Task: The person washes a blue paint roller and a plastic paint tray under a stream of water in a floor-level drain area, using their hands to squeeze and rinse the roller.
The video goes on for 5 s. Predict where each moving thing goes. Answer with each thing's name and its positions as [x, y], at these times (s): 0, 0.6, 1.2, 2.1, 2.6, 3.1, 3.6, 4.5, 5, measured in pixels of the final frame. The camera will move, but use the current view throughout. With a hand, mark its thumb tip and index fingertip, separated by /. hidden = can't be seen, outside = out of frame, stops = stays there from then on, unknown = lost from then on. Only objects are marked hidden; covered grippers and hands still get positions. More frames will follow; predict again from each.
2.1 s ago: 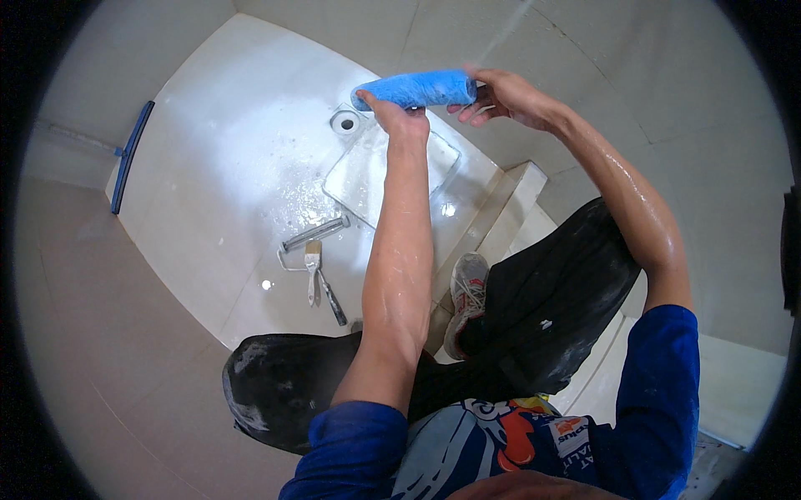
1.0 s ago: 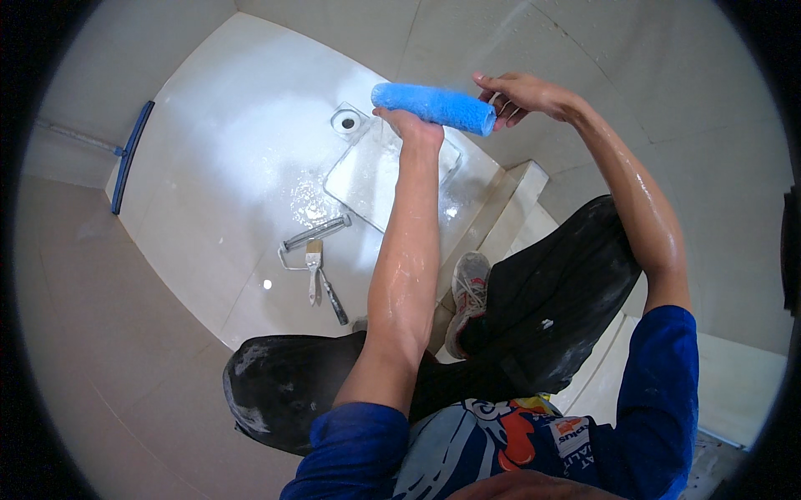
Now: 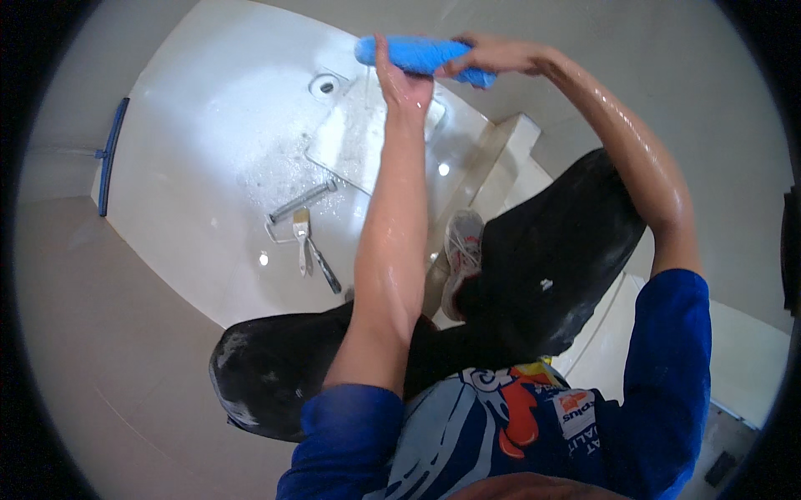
blue paint roller sleeve: [424, 57] [428, 66] [436, 81] [445, 69] [424, 53] [433, 54] [422, 71] [418, 72] [409, 51]
left hand: [369, 37]/[400, 35] [379, 32]/[394, 33] [399, 49]/[404, 56] [365, 71]/[392, 51] [346, 49]/[375, 31] [417, 40]/[432, 40] [408, 44]/[418, 49] [364, 63]/[381, 62] [350, 75]/[373, 61]
right hand: [439, 79]/[448, 55] [444, 97]/[457, 88] [469, 100]/[468, 80] [461, 71]/[474, 84] [450, 64]/[458, 55] [440, 50]/[461, 60] [435, 91]/[451, 74] [443, 89]/[436, 61] [436, 50]/[436, 21]

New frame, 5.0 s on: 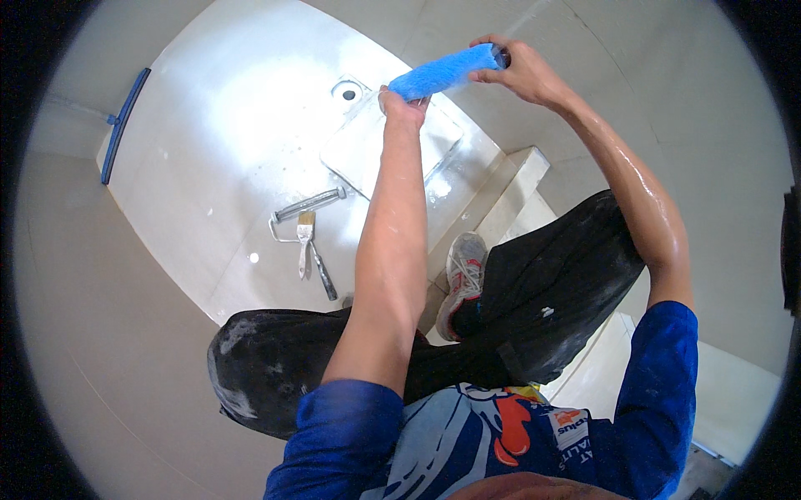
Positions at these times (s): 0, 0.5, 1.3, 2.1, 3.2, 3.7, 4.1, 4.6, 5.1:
blue paint roller sleeve: [444, 72] [439, 87] [444, 82] [453, 81] [435, 86] [437, 84] [437, 75] [433, 69] [444, 93]
left hand: [381, 86]/[405, 76] [384, 102]/[405, 92] [411, 76]/[421, 77] [436, 67]/[455, 64] [419, 70]/[437, 71] [414, 71]/[425, 74] [426, 65]/[423, 70] [440, 57]/[441, 61] [425, 69]/[437, 73]
right hand: [475, 77]/[478, 49] [475, 79]/[476, 55] [470, 76]/[481, 59] [468, 84]/[480, 57] [466, 70]/[479, 70] [468, 98]/[475, 69] [458, 97]/[478, 79] [459, 95]/[477, 62] [464, 109]/[463, 79]

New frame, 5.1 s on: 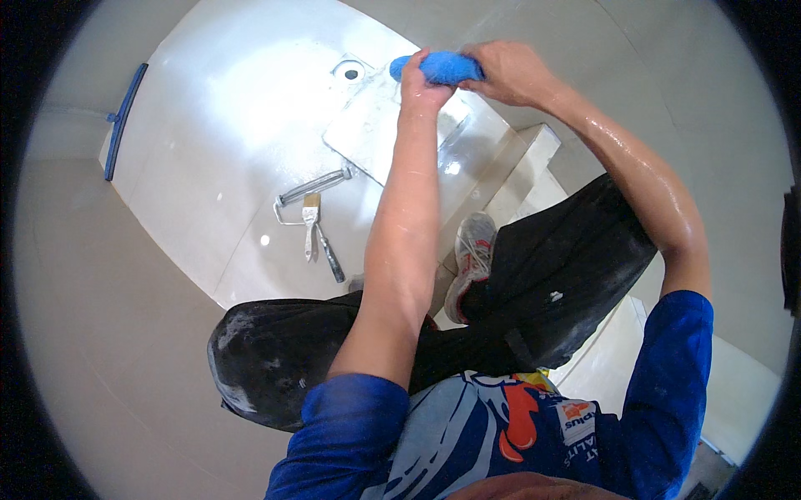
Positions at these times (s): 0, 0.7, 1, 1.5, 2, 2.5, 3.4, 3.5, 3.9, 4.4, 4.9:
blue paint roller sleeve: [443, 69] [437, 65] [427, 70] [400, 70] [400, 81] [426, 82] [414, 66] [406, 64] [404, 61] [383, 78] [429, 51]
left hand: [423, 46]/[436, 50] [375, 58]/[395, 65] [364, 56]/[392, 50] [353, 66]/[375, 62] [354, 77]/[377, 77] [378, 60]/[400, 63] [398, 40]/[405, 47] [395, 40]/[400, 46] [388, 41]/[395, 48] [367, 59]/[377, 66] [409, 33]/[419, 38]
right hand: [465, 84]/[463, 54] [478, 75]/[475, 51] [479, 82]/[481, 54] [507, 195]/[486, 157] [486, 221]/[458, 189] [505, 62]/[494, 74] [448, 108]/[448, 101] [444, 103]/[447, 95] [444, 85]/[448, 69] [426, 76]/[423, 65] [441, 72]/[445, 78]

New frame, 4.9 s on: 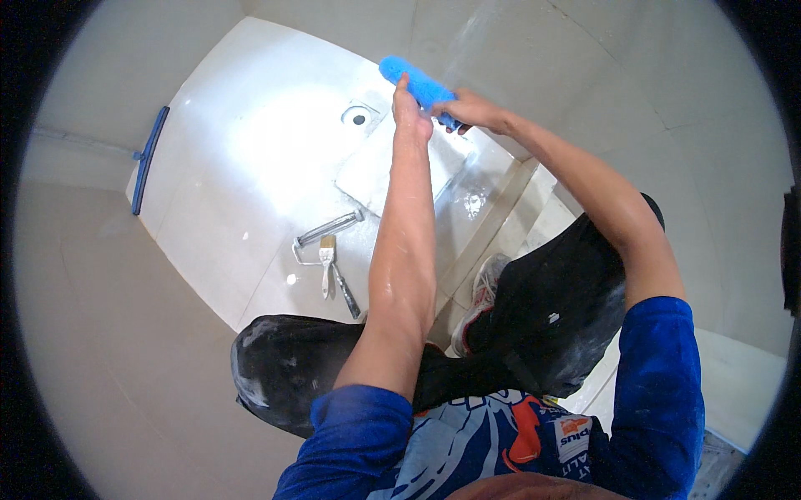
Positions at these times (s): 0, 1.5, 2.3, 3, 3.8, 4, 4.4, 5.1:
blue paint roller sleeve: [421, 90] [422, 113] [434, 123] [437, 130] [447, 126] [454, 128] [455, 136] [457, 130]
left hand: [401, 75]/[413, 78] [393, 109]/[415, 99] [410, 116]/[433, 107] [374, 97]/[407, 94] [404, 87]/[414, 92] [409, 91]/[419, 96] [411, 101]/[424, 107] [404, 94]/[423, 102]
right hand: [431, 110]/[437, 115] [441, 104]/[437, 129] [442, 136]/[458, 149] [458, 149]/[453, 159] [469, 161]/[480, 154] [475, 163]/[487, 157] [484, 169]/[490, 155] [481, 166]/[486, 133]

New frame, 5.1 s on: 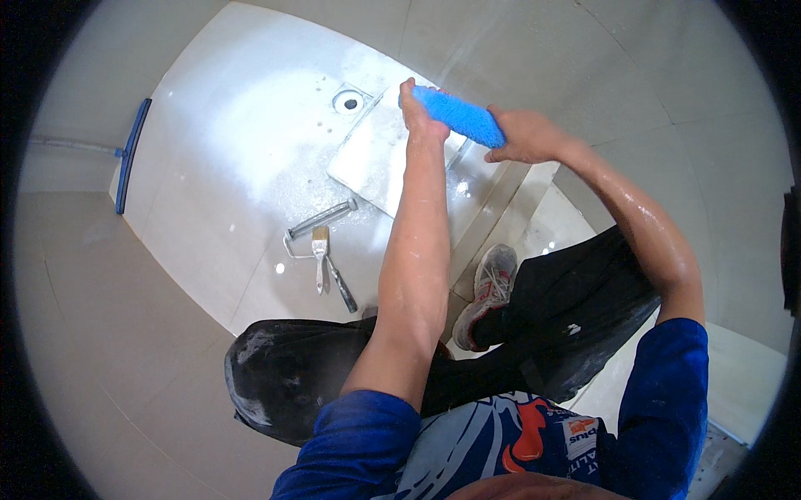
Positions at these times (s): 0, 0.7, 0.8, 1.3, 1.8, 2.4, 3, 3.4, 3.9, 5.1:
blue paint roller sleeve: [462, 117] [456, 120] [459, 116] [458, 109] [454, 109] [452, 104] [459, 108] [460, 108] [459, 110] [467, 113]
left hand: [404, 77]/[424, 86] [392, 86]/[425, 88] [401, 82]/[428, 84] [398, 88]/[426, 83] [364, 91]/[415, 80] [381, 92]/[415, 78] [375, 94]/[416, 79] [381, 100]/[420, 80] [385, 107]/[417, 85] [437, 74]/[446, 80]
right hand: [489, 158]/[493, 122] [483, 154]/[482, 130] [489, 147]/[487, 122] [491, 143]/[491, 109] [480, 146]/[475, 133] [490, 133]/[491, 106] [481, 134]/[483, 128] [482, 136]/[488, 108] [487, 139]/[493, 106] [493, 147]/[491, 124]

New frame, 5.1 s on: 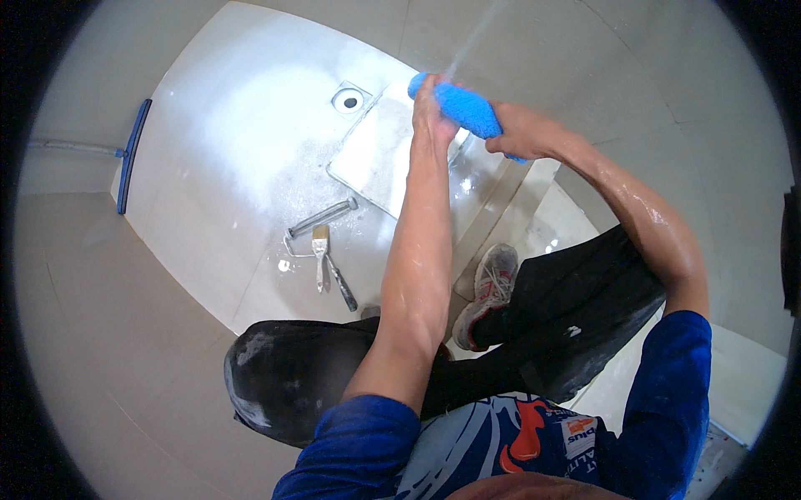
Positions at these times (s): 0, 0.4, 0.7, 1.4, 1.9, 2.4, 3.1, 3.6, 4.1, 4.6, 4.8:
blue paint roller sleeve: [467, 112] [469, 106] [463, 115] [468, 113] [485, 110] [485, 106] [488, 121] [486, 102] [491, 109] [449, 98] [439, 84]
left hand: [437, 73]/[446, 79] [430, 70]/[433, 78] [429, 79]/[432, 89] [374, 101]/[419, 77] [400, 87]/[435, 71] [418, 83]/[436, 67] [413, 87]/[436, 64] [416, 70]/[429, 73] [434, 76]/[440, 88] [393, 80]/[412, 78] [416, 70]/[453, 68]
right hand: [493, 146]/[492, 124] [497, 134]/[495, 109] [498, 130]/[490, 108] [506, 145]/[492, 104] [515, 143]/[503, 101] [514, 125]/[507, 99] [523, 139]/[505, 117] [512, 105]/[505, 117] [509, 116]/[506, 119] [462, 99]/[468, 90] [457, 73]/[453, 82]

